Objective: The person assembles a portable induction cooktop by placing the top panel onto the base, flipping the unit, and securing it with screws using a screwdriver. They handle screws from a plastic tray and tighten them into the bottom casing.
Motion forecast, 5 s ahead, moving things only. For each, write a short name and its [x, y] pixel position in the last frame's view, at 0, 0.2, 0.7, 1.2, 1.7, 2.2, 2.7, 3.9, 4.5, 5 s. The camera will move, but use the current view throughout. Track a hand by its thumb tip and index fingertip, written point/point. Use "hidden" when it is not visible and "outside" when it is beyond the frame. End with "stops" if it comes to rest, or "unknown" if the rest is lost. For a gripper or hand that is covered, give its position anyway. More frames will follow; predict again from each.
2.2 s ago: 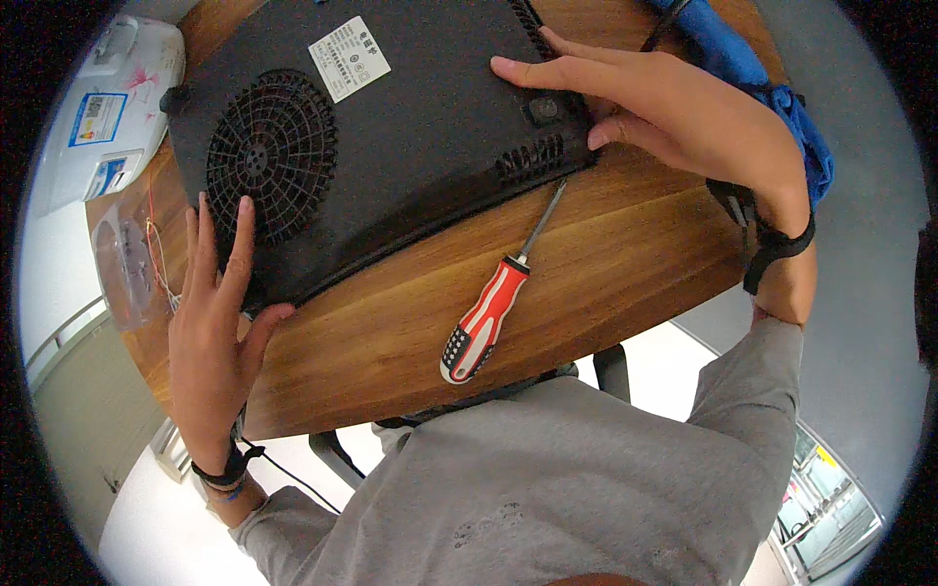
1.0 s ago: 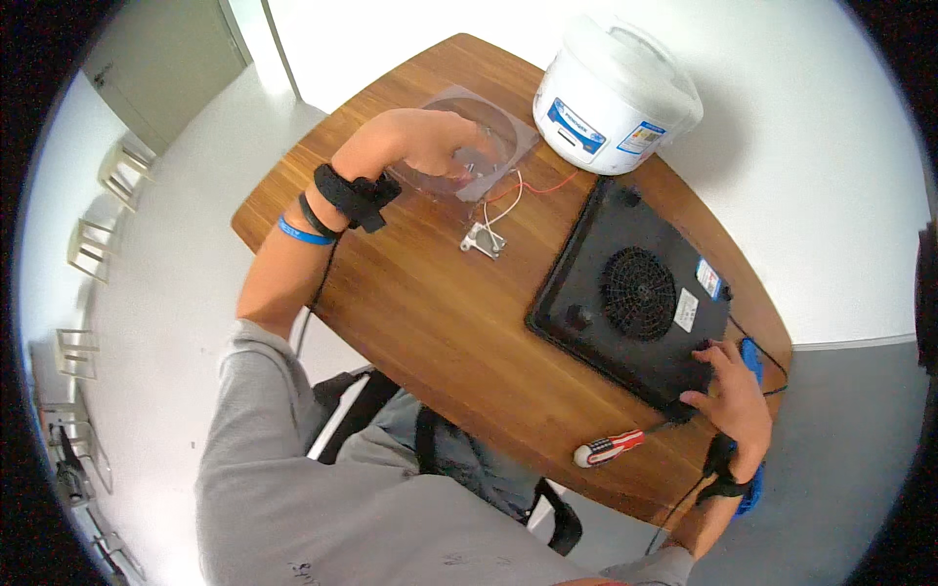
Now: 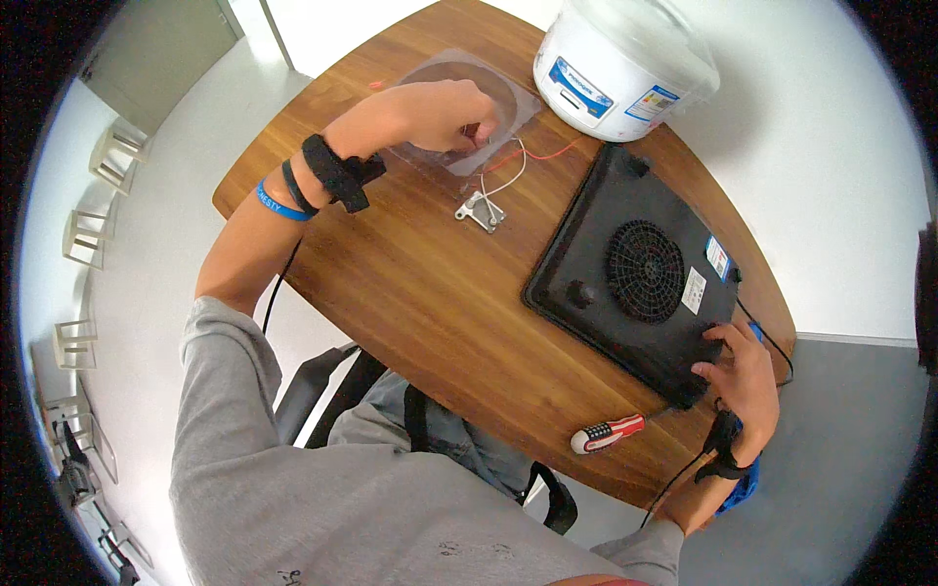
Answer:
left hand: [463, 144]/[472, 141] [464, 131]/[468, 132] [446, 128]/[450, 124] [434, 121]/[448, 124] [423, 147]/[436, 138] [448, 120]/[454, 121] [455, 115]/[469, 107] [527, 293]/[533, 286] stops
right hand: [696, 370]/[712, 336] [697, 369]/[712, 336] [700, 362]/[714, 336] [699, 359]/[713, 338] [701, 356]/[713, 335] [703, 354]/[715, 332] [704, 354]/[715, 332] [616, 454]/[604, 415] [618, 447]/[605, 414] [615, 445]/[604, 414]

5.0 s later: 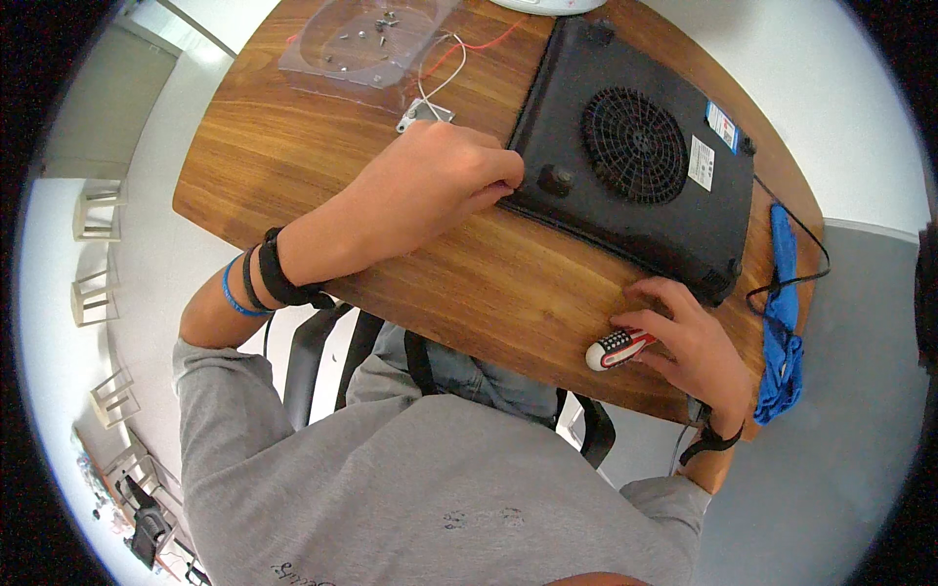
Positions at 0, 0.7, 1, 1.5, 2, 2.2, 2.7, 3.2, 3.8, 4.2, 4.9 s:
screwdriver with stars-and-stripes handle: [636, 341] [636, 341] [634, 341] [703, 345] [661, 213] [629, 192] [607, 172] [608, 181] [606, 181] [606, 184] [570, 161]
left hand: [496, 195]/[501, 181] [487, 197]/[504, 186] [490, 197]/[497, 187] [483, 213]/[505, 191] [465, 248]/[504, 192] [461, 256]/[504, 195] [468, 253]/[508, 185] stops
right hand: [643, 358]/[623, 322] [639, 362]/[624, 320] [637, 362]/[625, 320] [690, 383]/[717, 347] [710, 264]/[743, 232] [687, 233]/[685, 188] [675, 213]/[659, 168] [677, 221]/[658, 178] [675, 222]/[658, 177] [675, 225]/[657, 182] [634, 181]/[628, 121]

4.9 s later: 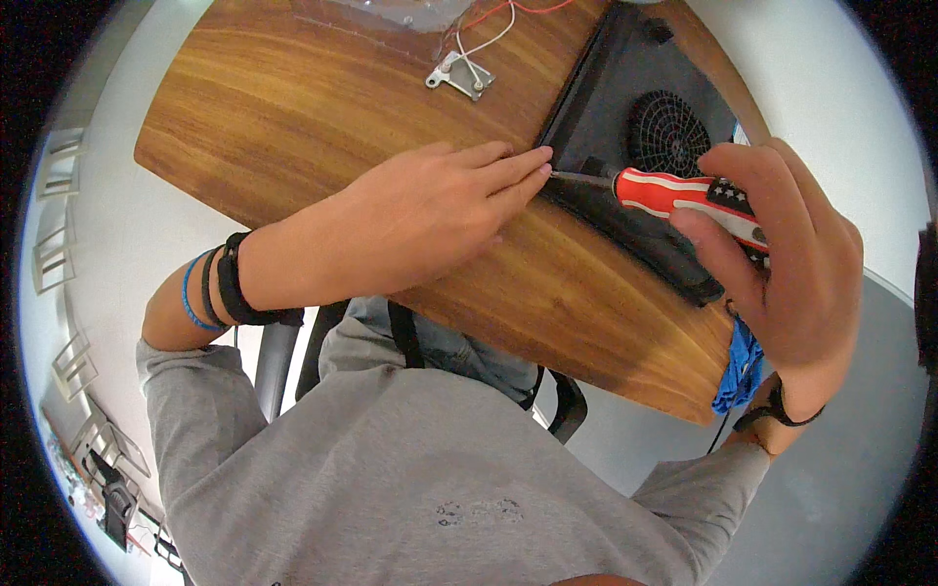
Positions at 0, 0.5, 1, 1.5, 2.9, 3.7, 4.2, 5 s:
screwdriver with stars-and-stripes handle: [663, 195] [675, 192] [662, 189] [655, 197] [680, 244] [673, 225] [669, 195] [667, 211]
small silver screw: [553, 174] [554, 177] [549, 178] [548, 183] [562, 209] [555, 195] stops
right hand: [693, 214]/[712, 162] [713, 214]/[716, 172] [709, 234]/[702, 162] [719, 241]/[702, 193] [729, 285]/[749, 218] [715, 296]/[730, 202] [710, 246]/[726, 165] [711, 250]/[716, 190]

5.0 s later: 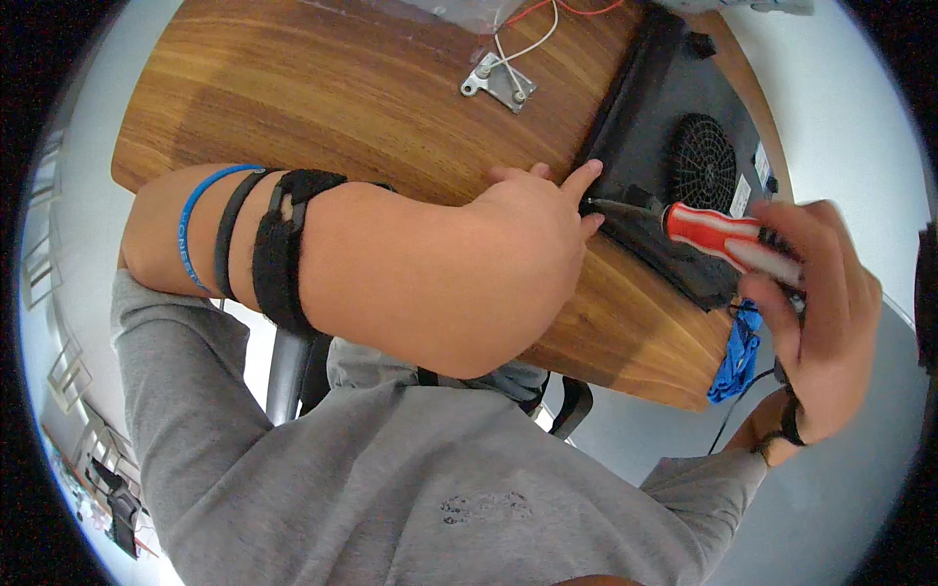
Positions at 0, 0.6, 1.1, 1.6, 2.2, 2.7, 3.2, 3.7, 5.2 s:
screwdriver with stars-and-stripes handle: [708, 233] [706, 232] [703, 235] [708, 226] [697, 237] [704, 234] [696, 246] [700, 241] [716, 256]
small silver screw: [591, 202] [594, 194] [596, 198] [600, 198] [610, 201] hidden hidden hidden hidden
left hand: [433, 278]/[555, 220] [466, 259]/[565, 208] [448, 267]/[556, 212] [475, 277]/[551, 209] [477, 282]/[561, 203] [485, 259]/[533, 204] [473, 257]/[519, 201] [470, 255]/[519, 193] [529, 204]/[623, 187]
right hand: [748, 279]/[761, 218] [734, 278]/[752, 214] [734, 295]/[757, 238] [740, 275]/[767, 212] [720, 279]/[755, 212] [714, 289]/[758, 221] [725, 299]/[758, 228] [731, 299]/[752, 229] [708, 258]/[734, 185]

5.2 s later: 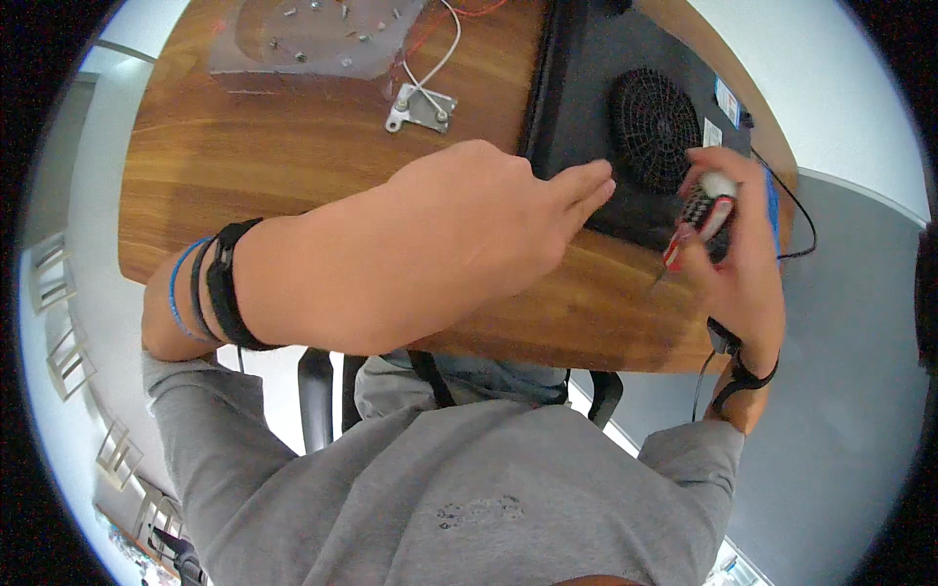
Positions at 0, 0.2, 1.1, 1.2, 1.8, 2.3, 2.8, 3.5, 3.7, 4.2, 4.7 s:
screwdriver with stars-and-stripes handle: [695, 229] [667, 227] [643, 233] [639, 231] [638, 229] [636, 228] [634, 222] [635, 222] [636, 223] [650, 246] [782, 287]
left hand: [495, 230]/[582, 188] [499, 227]/[579, 183] [286, 30]/outside [268, 37]/outside outside [286, 1]/[286, 1] outside outside outside [375, 50]/[400, 37] [625, 283]/[646, 271]
right hand: [688, 230]/[695, 153] [654, 234]/[647, 158] [621, 243]/[608, 170] [621, 244]/[607, 171] [623, 241]/[610, 171] [622, 236]/[608, 168] [615, 232]/[601, 165] [612, 228]/[599, 163] [612, 229]/[601, 165] [633, 250]/[637, 195] [772, 282]/[796, 263]

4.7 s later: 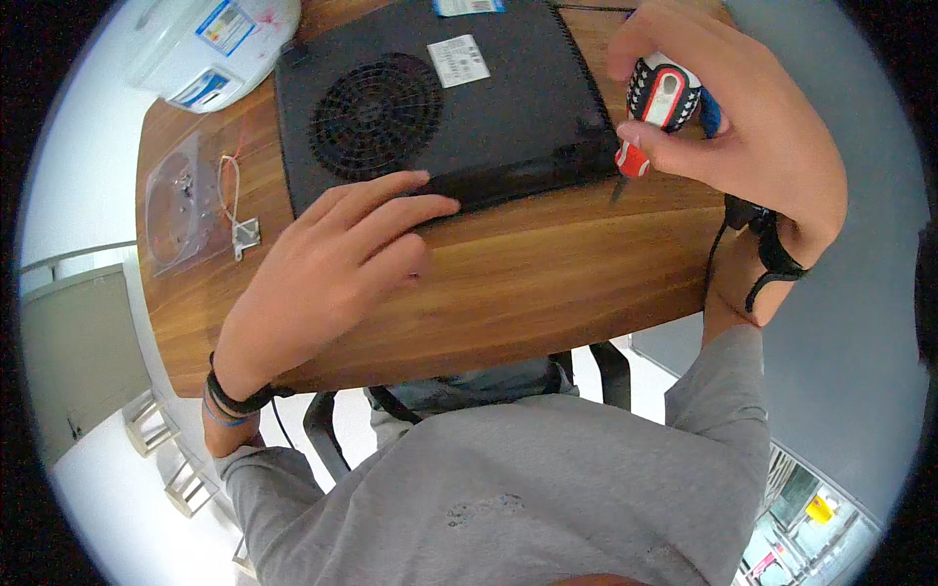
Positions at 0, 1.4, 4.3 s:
screwdriver with stars-and-stripes handle: [648, 126] [680, 117] [675, 118]
left hand: [403, 272]/[409, 250] [572, 192]/[575, 178] [548, 216]/[575, 191]
right hand: [630, 134]/[629, 75] [661, 109]/[670, 73] [676, 109]/[689, 76]

